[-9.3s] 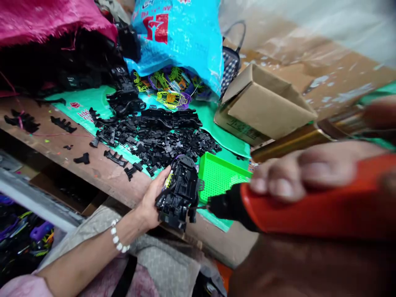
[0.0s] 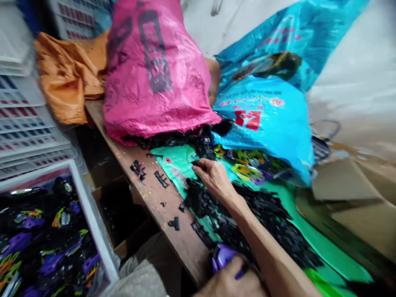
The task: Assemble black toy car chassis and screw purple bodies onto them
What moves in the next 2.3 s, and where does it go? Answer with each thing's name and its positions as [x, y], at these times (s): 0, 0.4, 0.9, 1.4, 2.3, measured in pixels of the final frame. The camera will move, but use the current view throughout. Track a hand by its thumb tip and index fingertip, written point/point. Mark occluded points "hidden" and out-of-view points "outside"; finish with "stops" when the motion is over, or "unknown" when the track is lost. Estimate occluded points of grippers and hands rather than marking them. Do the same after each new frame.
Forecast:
toy car with black chassis and purple body: [228, 261] [241, 288] outside outside outside
small black plastic car part: [196, 164] outside outside outside outside
right hand: [193, 169]/[197, 176] outside outside outside outside

